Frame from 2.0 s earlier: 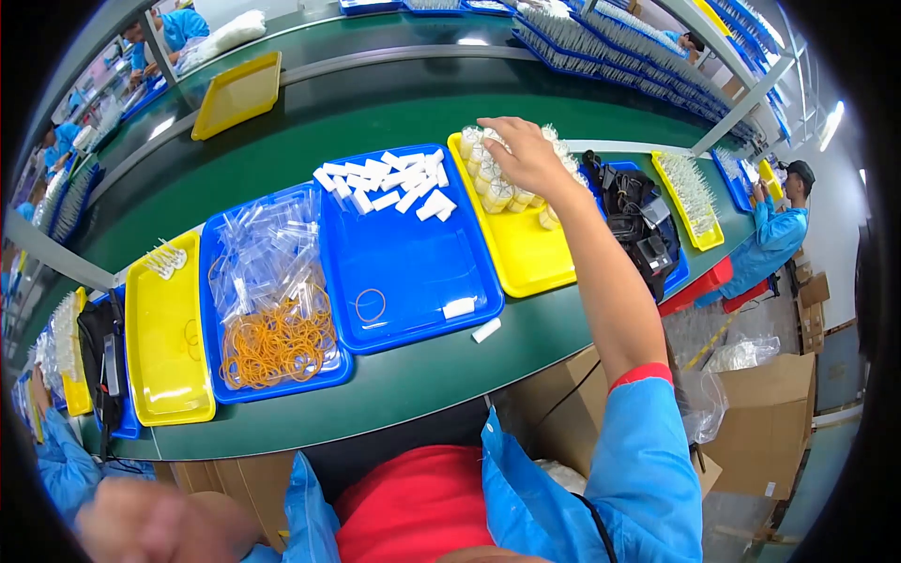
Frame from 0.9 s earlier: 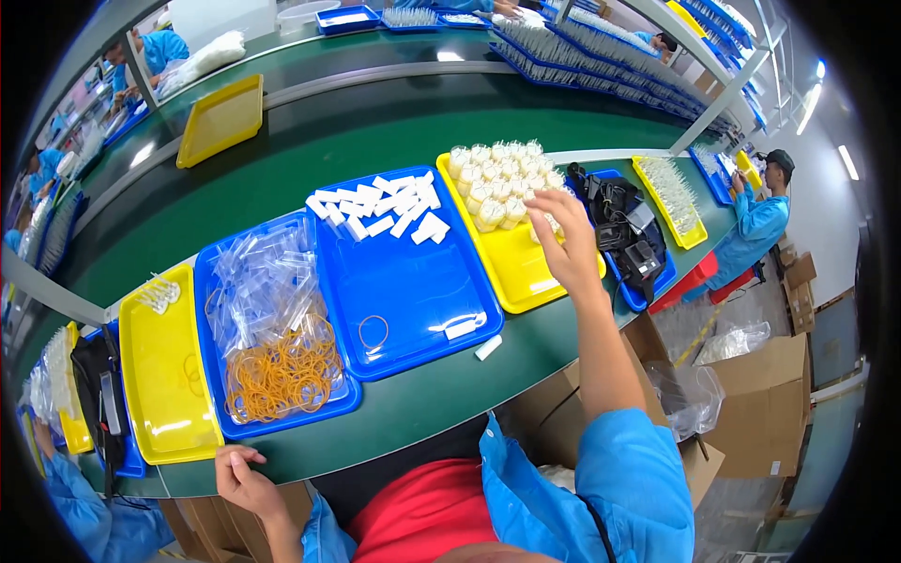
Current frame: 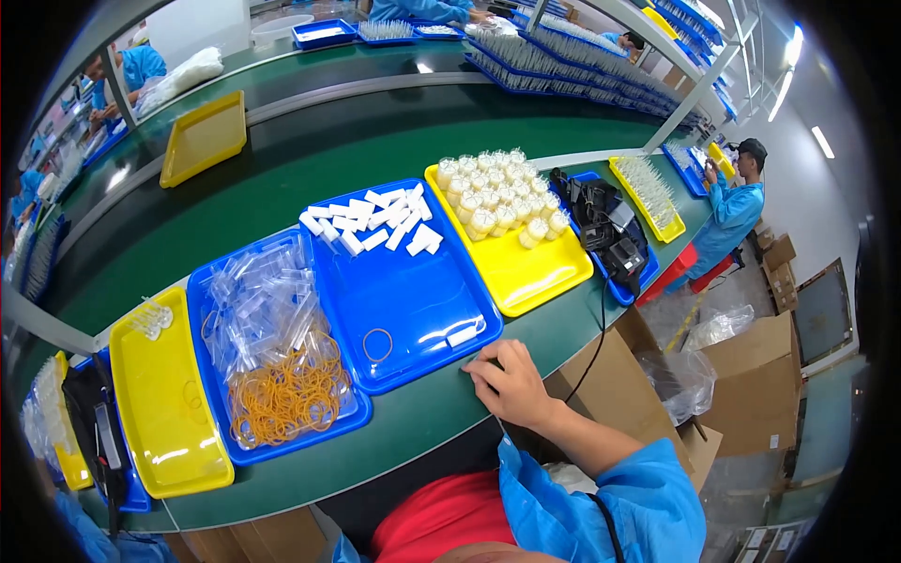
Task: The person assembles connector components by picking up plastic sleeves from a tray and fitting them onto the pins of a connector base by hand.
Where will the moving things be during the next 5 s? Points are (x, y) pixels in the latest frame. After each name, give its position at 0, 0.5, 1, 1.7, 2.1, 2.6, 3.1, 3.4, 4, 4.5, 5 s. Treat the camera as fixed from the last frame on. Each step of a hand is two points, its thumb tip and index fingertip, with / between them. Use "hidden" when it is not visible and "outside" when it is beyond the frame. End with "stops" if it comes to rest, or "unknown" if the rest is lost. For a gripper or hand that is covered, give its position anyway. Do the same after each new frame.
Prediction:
white connector base with metal pins: (146, 325) (146, 325) (146, 325) (146, 325) (146, 325) (146, 339) (266, 381) (300, 376) (311, 377) (314, 379) (320, 378)
white plastic sleeve: hidden hidden hidden (412, 338) (346, 310) (357, 319) (345, 325) (344, 334) (347, 343) stops
left hand: (321, 461)/(330, 465) (328, 449)/(331, 451) (318, 495)/(317, 494) (239, 448)/(214, 420) (163, 332)/(137, 324) (162, 350)/(152, 341) (285, 400)/(254, 363) (306, 402)/(271, 362) (318, 402)/(288, 369) (325, 404)/(296, 367) (335, 402)/(302, 365)
right hand: (481, 378)/(472, 367) (482, 385)/(473, 375) (469, 373)/(461, 364) (422, 346)/(393, 332) (351, 321)/(341, 308) (366, 321)/(360, 313) (360, 327)/(351, 327) (363, 338)/(346, 330) (366, 343)/(350, 338) stops

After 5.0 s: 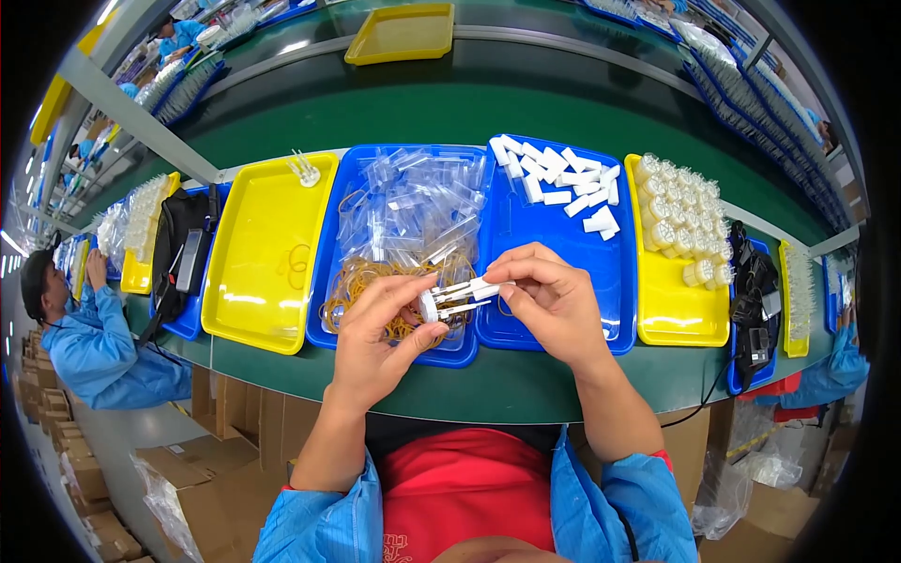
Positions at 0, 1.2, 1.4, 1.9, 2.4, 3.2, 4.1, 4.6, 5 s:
white connector base with metal pins: (446, 300) (439, 306) (444, 306) (486, 304) (449, 282) (453, 268) (455, 265) (469, 267) (479, 269)
white plastic sleeve: (484, 287) (466, 302) (466, 303) (455, 290) (411, 271) (410, 254) (431, 262) (463, 262) (468, 264)
white plastic sleeve: (595, 332) (595, 332) (595, 332) (595, 332) hidden hidden (588, 328) (537, 277) (543, 257)
left hand: (445, 330)/(433, 279) (450, 330)/(449, 283) (455, 329)/(452, 282) (428, 305)/(428, 270) (395, 288)/(396, 263) (399, 270)/(394, 246) (427, 285)/(415, 252) (456, 286)/(447, 253) (461, 286)/(455, 255)
right hand: (504, 292)/(487, 278) (487, 301)/(471, 285) (488, 303)/(473, 290) (467, 314)/(461, 288) (497, 287)/(499, 260) (538, 310)/(538, 274) (583, 330)/(576, 308) (536, 291)/(525, 275) (548, 268)/(553, 247)

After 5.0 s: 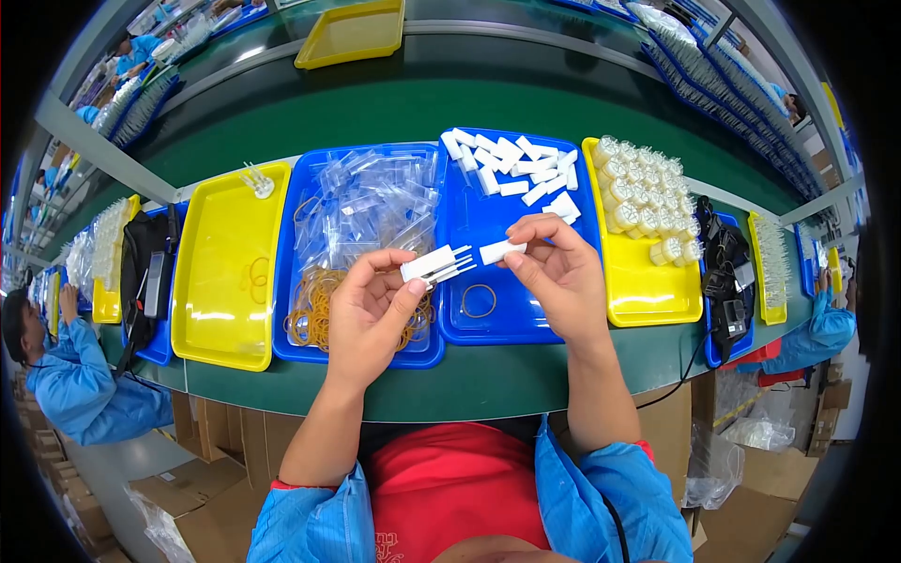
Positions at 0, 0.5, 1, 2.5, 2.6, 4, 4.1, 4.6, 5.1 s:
white connector base with metal pins: (432, 270) (434, 271) (435, 270) (461, 284) (454, 284) (444, 290) (441, 292) (442, 292) (426, 269)
white plastic sleeve: (427, 263) (434, 264) (430, 263) (471, 288) (465, 287) (460, 295) (459, 295) hidden hidden
white plastic sleeve: (501, 251) (489, 258) (488, 257) (501, 266) (495, 265) (460, 279) (455, 281) (457, 285) (436, 269)
white plastic sleeve: (553, 210) (553, 210) (553, 210) (553, 210) (553, 210) (553, 210) (553, 210) (553, 210) (532, 226)
left hand: (420, 286)/(412, 255) (424, 286)/(416, 256) (423, 284)/(415, 256) (453, 299)/(453, 271) (450, 299)/(450, 270) (447, 309)/(438, 276) (447, 310)/(438, 277) (444, 310)/(436, 284) (420, 297)/(412, 270)
right hand: (508, 260)/(512, 238) (504, 262)/(498, 249) (507, 262)/(501, 251) (514, 265)/(506, 251) (518, 266)/(510, 251) (481, 283)/(467, 268) (478, 284)/(464, 269) (465, 300)/(455, 270) (541, 241)/(538, 214)

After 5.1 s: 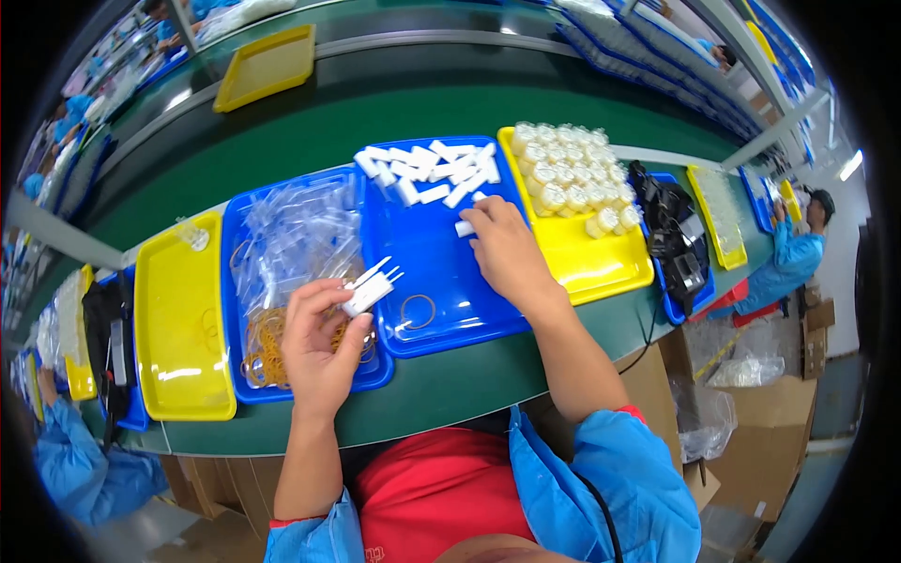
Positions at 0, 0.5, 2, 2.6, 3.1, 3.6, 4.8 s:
white connector base with metal pins: (365, 290) (374, 283) (375, 295) (380, 297) stops
white plastic sleeve: (370, 289) (389, 279) hidden hidden hidden hidden hidden
white plastic sleeve: (466, 227) (468, 245) (418, 259) stops
white plastic sleeve: hidden hidden (410, 269) (410, 271) (406, 280) (404, 280) (386, 298)
left hand: (364, 318)/(351, 294) (370, 303)/(360, 273) (370, 319)/(361, 291) (375, 325)/(366, 293) (380, 326)/(372, 292) (381, 323)/(371, 287) (387, 326)/(378, 287)
right hand: (478, 240)/(471, 214) (472, 251)/(464, 233) (439, 267)/(426, 261) (434, 275)/(421, 260) (429, 282)/(414, 267) (431, 284)/(416, 269) (417, 298)/(400, 285)

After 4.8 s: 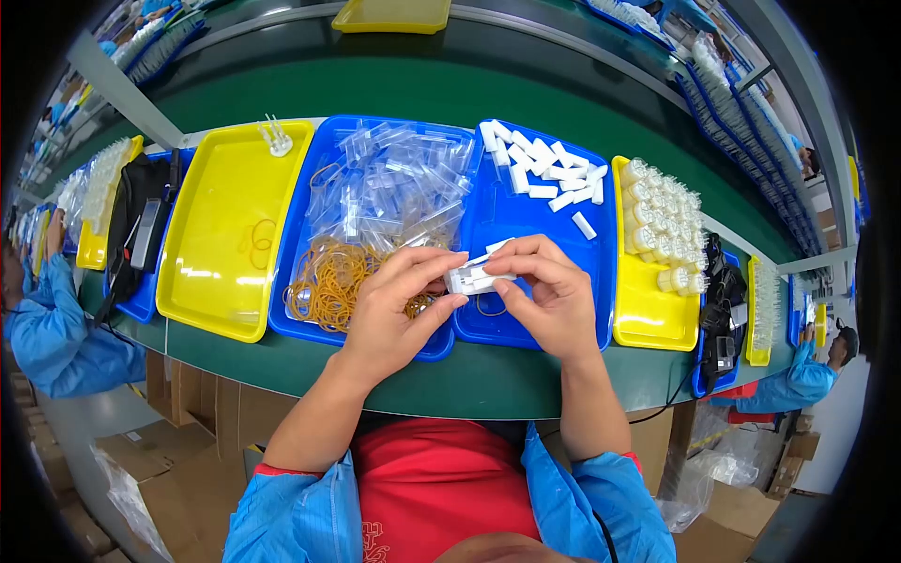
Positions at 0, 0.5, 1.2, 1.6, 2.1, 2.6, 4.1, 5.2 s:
white connector base with metal pins: (462, 279) (460, 280) (460, 279) (462, 285) (459, 280) (457, 266) stops
white plastic sleeve: (483, 276) (479, 277) (481, 274) (477, 282) (475, 272) (466, 259) hidden hidden
white plastic sleeve: (584, 225) (584, 225) (584, 225) (584, 225) (584, 225) (587, 226) (513, 260) (498, 262)
left hand: (458, 302)/(465, 260) (461, 303)/(464, 260) (461, 303)/(459, 260) (462, 303)/(466, 269) (452, 298)/(455, 277) (447, 290)/(445, 258) (443, 286)/(448, 263) (448, 291)/(452, 267)
right hand: (498, 285)/(489, 266) (494, 287)/(484, 265) (493, 288)/(481, 265) (488, 285)/(484, 267) (484, 291)/(489, 258) (584, 224)/(592, 204) (526, 257)/(526, 244) (514, 269)/(505, 245)

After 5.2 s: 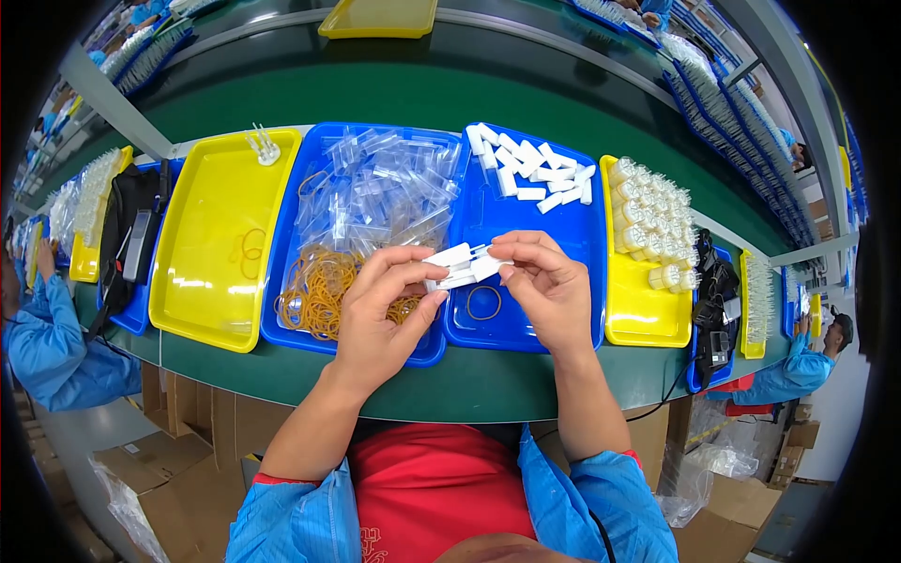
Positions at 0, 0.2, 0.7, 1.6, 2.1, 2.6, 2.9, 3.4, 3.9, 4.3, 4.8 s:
white plastic sleeve: (487, 266) (487, 264) (471, 269) (462, 273) (461, 282) (446, 279) hidden hidden hidden hidden hidden
white plastic sleeve: (549, 203) (549, 203) (549, 203) (549, 203) (549, 203) (545, 211) (543, 216) (499, 264) (496, 270) (490, 273) (485, 278)
left hand: (437, 297)/(441, 273) (441, 298)/(445, 272) (447, 299)/(448, 268) (448, 300)/(450, 268) (448, 299)/(453, 272) (427, 287)/(427, 257) (430, 286)/(431, 253) (429, 289)/(435, 261) (432, 292)/(437, 261) stops
right hand: (503, 272)/(493, 249) (503, 271)/(493, 248) (487, 279)/(479, 255) (477, 282)/(473, 261) (474, 290)/(470, 269) (514, 225)/(510, 205) (555, 222)/(550, 192) (512, 270)/(515, 252) (513, 273)/(503, 261) (509, 279)/(497, 265) (507, 281)/(493, 270)

